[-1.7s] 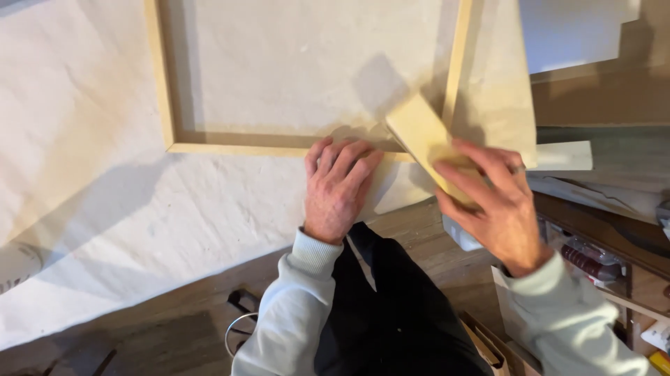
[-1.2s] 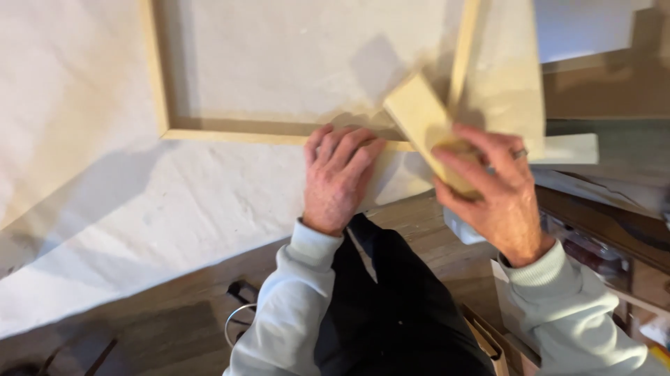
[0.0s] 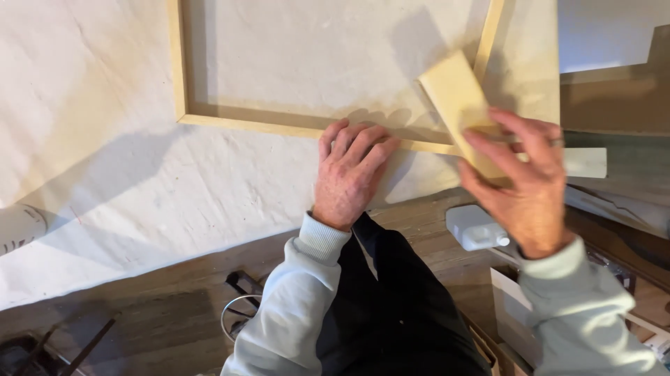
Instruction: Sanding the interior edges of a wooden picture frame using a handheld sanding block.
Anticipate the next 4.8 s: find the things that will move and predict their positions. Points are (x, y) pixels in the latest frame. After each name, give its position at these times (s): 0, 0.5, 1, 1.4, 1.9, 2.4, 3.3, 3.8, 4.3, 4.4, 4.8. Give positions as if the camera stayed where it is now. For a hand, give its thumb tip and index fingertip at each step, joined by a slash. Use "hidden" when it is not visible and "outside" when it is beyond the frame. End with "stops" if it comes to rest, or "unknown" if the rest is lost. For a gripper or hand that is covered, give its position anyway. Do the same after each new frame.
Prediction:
yellow sanding block: (468, 118) (479, 114) (476, 118) (444, 139) (433, 148) (571, 262) (521, 269) (522, 273) (537, 278) (541, 281) (572, 285)
wooden picture frame: (330, 47) (332, 41) (328, 38) (323, 32) (322, 30) outside stops
left hand: (384, 158)/(394, 139) (386, 155)/(395, 137) (383, 156)/(394, 137) (384, 156)/(395, 135) (383, 157)/(392, 140) (407, 210)/(408, 193) (411, 215)/(420, 196) (412, 212)/(424, 195) (476, 187)/(480, 136) (475, 185)/(482, 137) (525, 123)/(520, 66)
right hand: (461, 167)/(468, 136) (477, 159)/(483, 130) (470, 163)/(484, 138) (448, 186)/(448, 157) (440, 197)/(438, 180) (570, 267)/(584, 256) (525, 280)/(532, 266) (526, 286)/(534, 269) (540, 285)/(552, 269) (545, 286)/(557, 269) (574, 290)/(591, 268)

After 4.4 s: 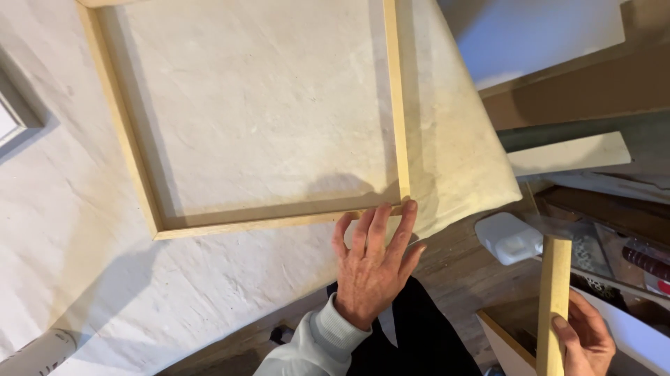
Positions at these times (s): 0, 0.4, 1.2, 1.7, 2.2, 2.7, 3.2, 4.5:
yellow sanding block: (553, 308) (581, 314) (512, 261) (379, 202) (369, 202) (366, 198) (363, 190) (355, 206)
wooden picture frame: (259, 107) (259, 107) (273, 123) (270, 164) (273, 160) (274, 153) (274, 154) (263, 168)
left hand: (421, 243)/(410, 204) (418, 207)/(393, 164) (324, 249)/(332, 228) (336, 238)/(326, 224) (338, 238)/(329, 226) (339, 233)/(327, 219) (336, 238)/(326, 225) (330, 240)/(319, 229)
right hand: (557, 315)/(568, 293) (583, 320)/(599, 292) (500, 292)/(517, 263) (396, 245)/(381, 230) (385, 243)/(367, 225) (383, 234)/(363, 219) (381, 237)/(363, 215) (375, 243)/(357, 229)

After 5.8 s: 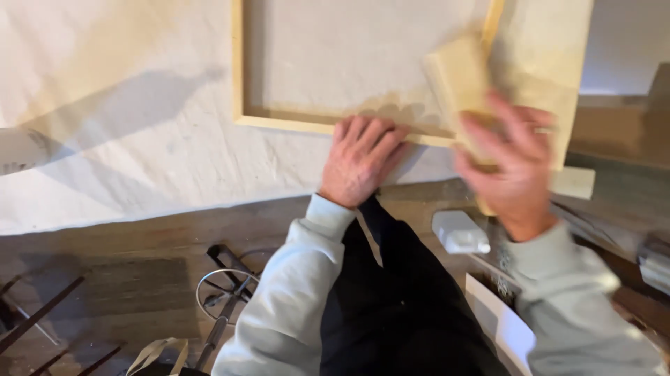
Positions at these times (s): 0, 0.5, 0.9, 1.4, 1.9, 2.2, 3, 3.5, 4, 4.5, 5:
yellow sanding block: (469, 108) (473, 115) (448, 139) (439, 129) (442, 118) (441, 133) (443, 132) (449, 118) (477, 118) (475, 117) (470, 126)
wooden picture frame: (359, 50) (364, 45) (354, 41) (356, 43) (355, 47) (354, 40) (350, 39) (353, 47) (368, 47) (354, 44) (347, 35)
left hand: (404, 148)/(403, 128) (404, 146)/(402, 129) (401, 143)/(402, 124) (401, 145)/(400, 127) (398, 145)/(398, 127) (399, 145)/(399, 126) (400, 145)/(402, 125) (398, 146)/(400, 126) (404, 149)/(404, 133) (396, 144)/(395, 127) (395, 138)/(394, 124)
right hand: (457, 149)/(464, 121) (476, 147)/(471, 123) (455, 176)/(447, 155) (445, 175)/(439, 151) (441, 161)/(439, 138) (445, 173)/(439, 149) (443, 174)/(440, 149) (444, 164)/(447, 136) (468, 155)/(474, 130) (474, 155)/(473, 129) (469, 164)/(469, 141)

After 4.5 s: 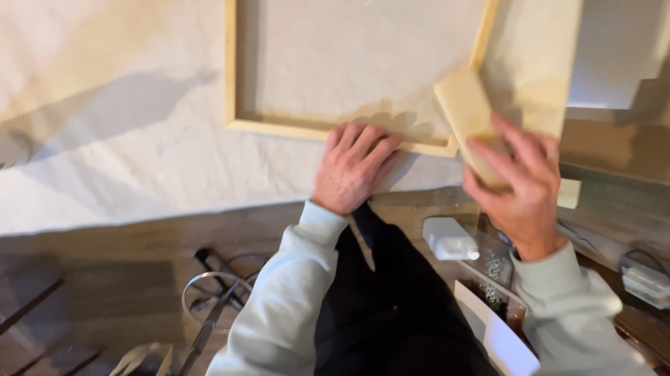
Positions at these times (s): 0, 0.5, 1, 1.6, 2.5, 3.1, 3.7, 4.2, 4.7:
yellow sanding block: (474, 131) (470, 139) (454, 151) (479, 143) (544, 270) (556, 257) (465, 115) (474, 109) (470, 115)
wooden picture frame: (355, 54) (348, 46) (346, 51) (357, 49) (351, 26) (351, 26) (352, 41) (356, 38) (362, 43)
left hand: (396, 155)/(396, 139) (396, 149)/(395, 135) (397, 152)/(397, 134) (400, 151)/(399, 132) (410, 242)/(418, 222) (435, 188)/(442, 153) (398, 166)/(398, 135) stops
right hand: (473, 168)/(473, 142) (468, 176)/(469, 154) (459, 188)/(456, 166) (479, 182)/(480, 158) (543, 281)/(557, 260) (571, 277)/(587, 251) (462, 159)/(463, 130) (469, 151)/(470, 121) (465, 158)/(467, 129)

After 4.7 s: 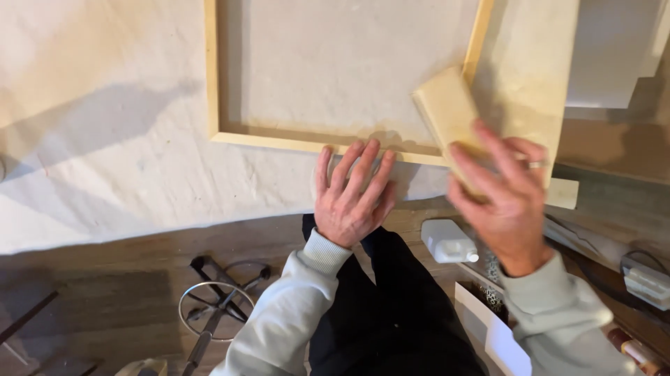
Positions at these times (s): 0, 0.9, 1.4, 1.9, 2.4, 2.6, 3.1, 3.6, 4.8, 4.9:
yellow sanding block: (456, 134) (467, 141) (467, 130) (457, 130) (452, 134) (461, 135) (451, 128) (448, 125) (426, 140) (438, 157)
wooden picture frame: (342, 60) (343, 59) (343, 57) (340, 60) (340, 63) (338, 59) (336, 63) (336, 67) (334, 65) (329, 61)
right hand: (454, 177)/(453, 149) (466, 180)/(465, 153) (465, 172)/(465, 144) (460, 172)/(454, 144) (453, 176)/(450, 151) (462, 175)/(460, 147) (453, 171)/(449, 143) (446, 168)/(446, 140) (428, 185)/(421, 159) (446, 197)/(436, 173)

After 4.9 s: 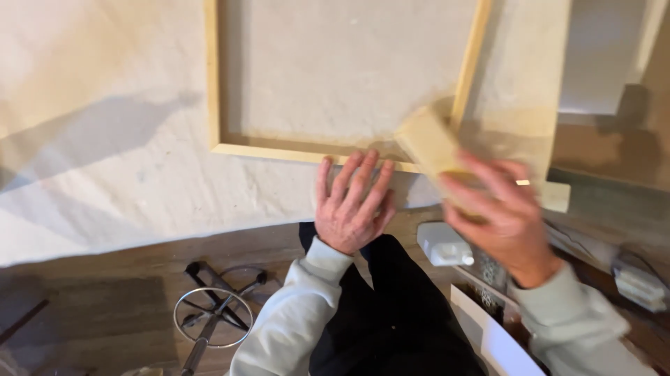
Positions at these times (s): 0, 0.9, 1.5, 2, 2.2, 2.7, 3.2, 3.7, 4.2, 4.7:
yellow sanding block: (445, 164) (469, 149) (470, 146) (461, 156) (444, 157) (457, 148) (445, 144) (440, 152) (427, 163) (438, 142)
wooden picture frame: (339, 66) (351, 66) (348, 66) (347, 69) (341, 71) (344, 69) (341, 76) (336, 79) (333, 76) (347, 79)
right hand: (452, 203)/(443, 179) (474, 188)/(472, 166) (466, 185)/(462, 161) (465, 200)/(465, 174) (446, 198)/(443, 172) (458, 186)/(456, 161) (447, 187)/(444, 161) (446, 190)/(440, 168) (435, 200)/(427, 181) (444, 186)/(438, 160)

